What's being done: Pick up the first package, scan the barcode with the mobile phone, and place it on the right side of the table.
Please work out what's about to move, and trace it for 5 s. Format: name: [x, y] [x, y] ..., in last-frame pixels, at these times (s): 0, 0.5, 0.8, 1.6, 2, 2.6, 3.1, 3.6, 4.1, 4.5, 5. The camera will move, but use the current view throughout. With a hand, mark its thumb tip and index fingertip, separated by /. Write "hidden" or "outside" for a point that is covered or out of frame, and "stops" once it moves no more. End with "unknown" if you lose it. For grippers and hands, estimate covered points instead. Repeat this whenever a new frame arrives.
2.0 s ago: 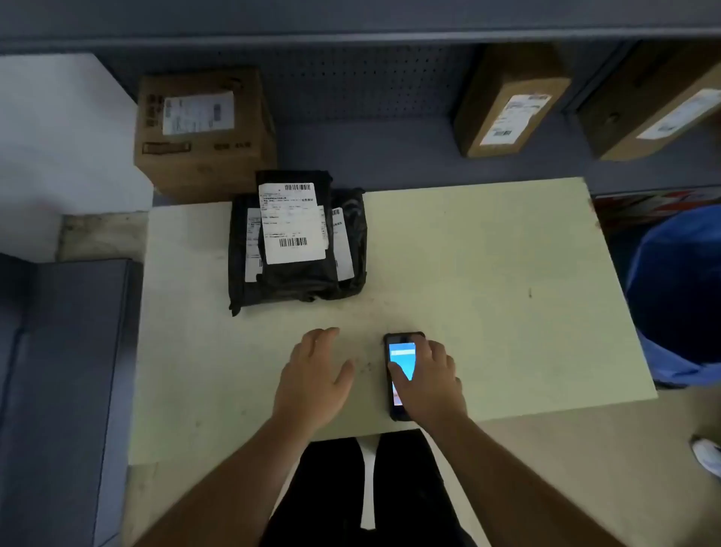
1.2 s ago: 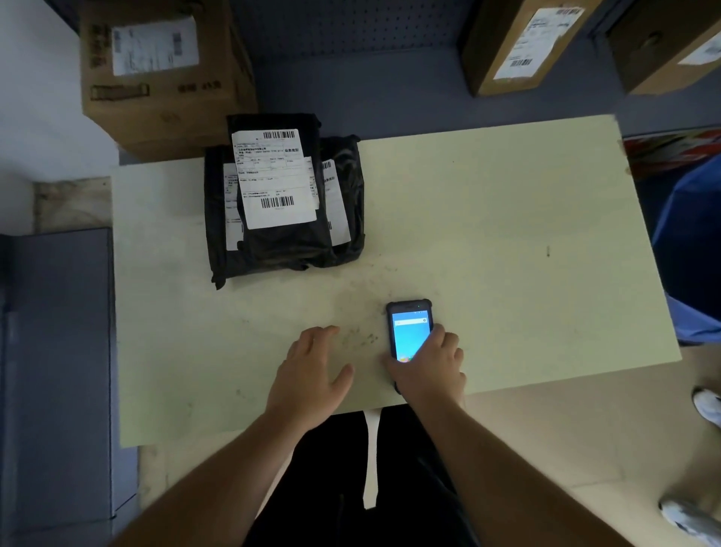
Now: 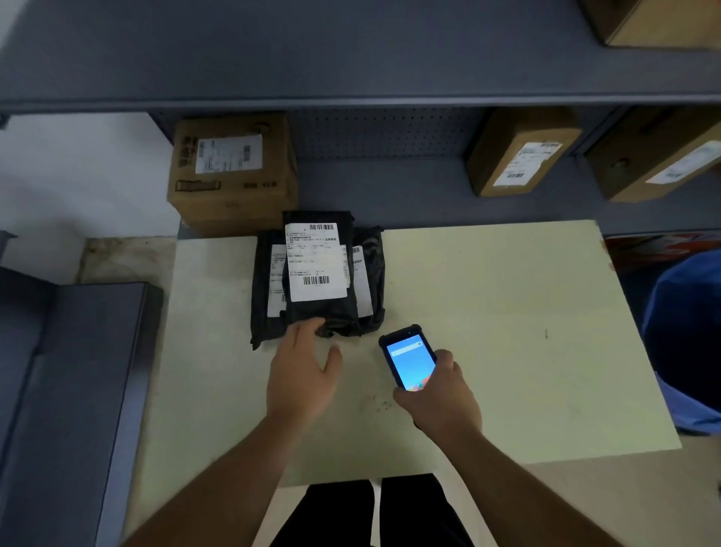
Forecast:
black mobile phone: [413, 369] [404, 335] [407, 337] [423, 339] [424, 342] [423, 347] [417, 351] [413, 351] [438, 345] [485, 337] [538, 330]
black labeled mailer bag: [319, 270] [319, 270] [318, 266] [326, 266] [333, 266] [344, 255] [344, 255] [343, 257] [369, 260] [423, 268] [459, 275]
left hand: [334, 347]/[321, 320] [329, 298]/[277, 288] [342, 294]/[284, 293] [347, 302]/[295, 292] [341, 306]/[327, 303] [349, 315]/[328, 293] [356, 318]/[327, 291] [354, 320]/[328, 292] [383, 318]/[367, 295] [429, 319]/[429, 308] [474, 316]/[466, 309]
right hand: [398, 392]/[428, 361] [389, 362]/[417, 327] [391, 363]/[419, 328] [407, 364]/[434, 328] [412, 366]/[435, 337] [409, 372]/[436, 349] [399, 371]/[427, 351] [398, 375]/[425, 353] [423, 370]/[448, 345] [471, 359]/[492, 339] [525, 347]/[545, 333]

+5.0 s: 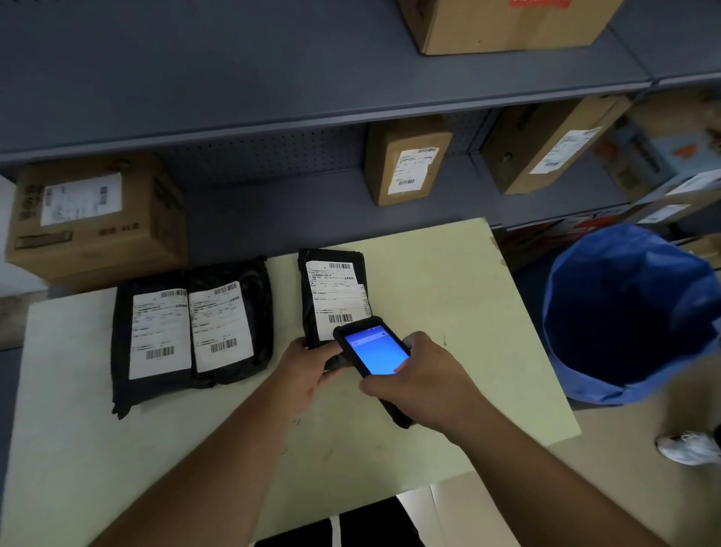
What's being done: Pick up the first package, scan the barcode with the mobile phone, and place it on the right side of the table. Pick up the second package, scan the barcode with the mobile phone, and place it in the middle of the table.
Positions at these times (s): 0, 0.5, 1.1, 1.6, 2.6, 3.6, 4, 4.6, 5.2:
black mobile phone: [382, 361] [422, 354] [457, 350] [423, 354] [243, 399] [202, 396] [218, 388] [223, 395] [217, 412]
black labeled mailer bag: [336, 300] [373, 286] [419, 274] [424, 278] stops
black labeled mailer bag: [154, 339] [154, 339] [154, 339] [154, 339] [154, 339] [165, 335] [168, 331] [156, 337] [152, 344]
left hand: [349, 344]/[343, 336] [375, 323]/[374, 321] [423, 314]/[417, 296] [375, 308]/[378, 307] [185, 355]/[175, 336] [177, 361]/[130, 370] [190, 358]/[142, 369] [172, 364]/[128, 372] [154, 388]/[151, 386]
right hand: [370, 382]/[396, 360] [412, 373]/[434, 355] [445, 364]/[469, 343] [412, 373]/[436, 352] [223, 427]/[258, 387] [182, 423]/[221, 385] [197, 412]/[235, 380] [203, 422]/[240, 385] [199, 441]/[234, 404]

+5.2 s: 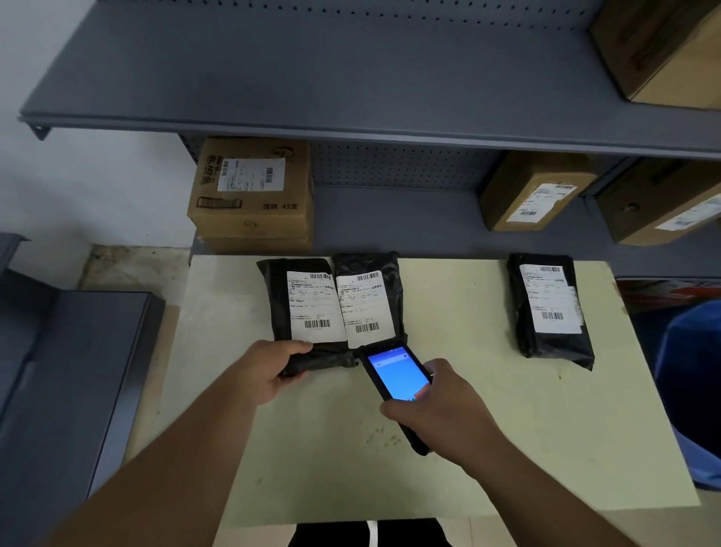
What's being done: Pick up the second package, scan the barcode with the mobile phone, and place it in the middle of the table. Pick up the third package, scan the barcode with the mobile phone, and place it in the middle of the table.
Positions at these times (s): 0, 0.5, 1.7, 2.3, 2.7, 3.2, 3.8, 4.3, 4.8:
black mobile phone: [403, 385] [398, 388] [380, 380] [389, 377] [427, 374] [496, 367] [555, 365] [579, 369] [565, 375]
black labeled mailer bag: [306, 312] [298, 295] [316, 284] [323, 284] [360, 284] [428, 289] [468, 303] [494, 296] [500, 300]
left hand: [314, 352]/[308, 350] [303, 347]/[287, 324] [322, 345]/[300, 317] [331, 341]/[309, 314] [368, 331]/[352, 311] [439, 330]/[433, 321] [480, 341]/[458, 332] [505, 327]/[476, 320] [492, 331]/[481, 320]
right hand: [390, 406]/[415, 382] [385, 412]/[414, 388] [362, 401]/[395, 386] [373, 398]/[402, 382] [413, 395]/[439, 379] [487, 384]/[507, 372] [545, 380]/[564, 372] [569, 383]/[588, 373] [556, 390]/[570, 376]

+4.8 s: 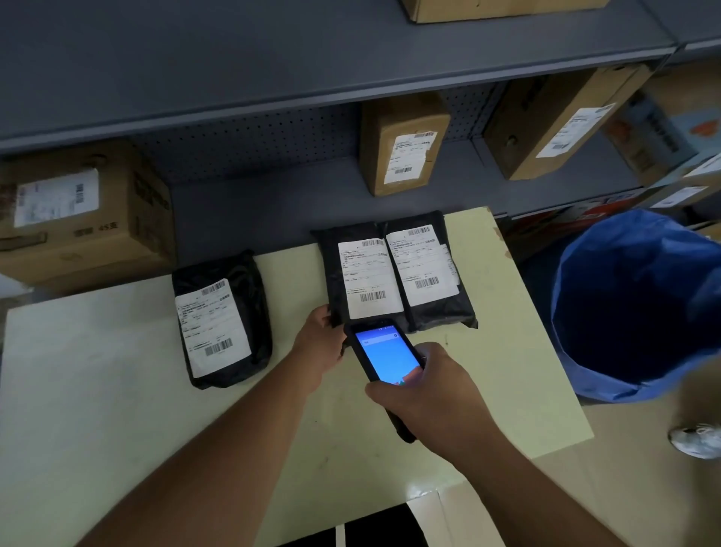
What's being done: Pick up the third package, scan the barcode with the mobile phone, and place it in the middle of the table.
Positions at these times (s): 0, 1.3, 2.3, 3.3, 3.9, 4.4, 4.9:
black mobile phone: [392, 365] [261, 389] [286, 387] [241, 421] [214, 439] [221, 433] [284, 412]
black labeled mailer bag: [360, 281] [381, 278] stops
black labeled mailer bag: [222, 321] [219, 319] [231, 312] [203, 321] [197, 326] [199, 325] [260, 304]
left hand: [351, 319]/[344, 308] [233, 349]/[190, 362] [248, 348]/[205, 349] [212, 379]/[210, 358] [199, 389]/[197, 366] [202, 385]/[202, 362] [264, 358]/[259, 340]
right hand: [377, 387]/[402, 363] [241, 415]/[273, 387] [269, 412]/[302, 384] [219, 449]/[263, 422] [189, 469]/[239, 440] [199, 463]/[244, 434] [267, 441]/[305, 414]

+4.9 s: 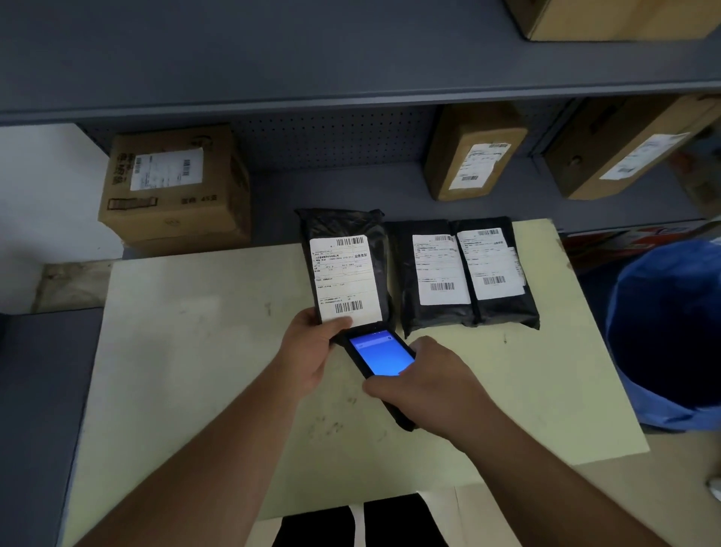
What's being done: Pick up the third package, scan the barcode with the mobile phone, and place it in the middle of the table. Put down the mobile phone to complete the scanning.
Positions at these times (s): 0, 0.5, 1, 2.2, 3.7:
black mobile phone: [386, 364] [467, 345] [521, 337] [422, 358] [364, 433]
black labeled mailer bag: [348, 276] [424, 265] [477, 263] stops
left hand: [348, 325]/[344, 309] [429, 309]/[430, 301] [476, 300]/[483, 293] [367, 325]/[366, 316] [303, 405]/[298, 394]
right hand: [374, 385]/[402, 371] [458, 362]/[481, 354] [511, 349]/[534, 347] [409, 378]/[438, 363] [343, 450]/[383, 425]

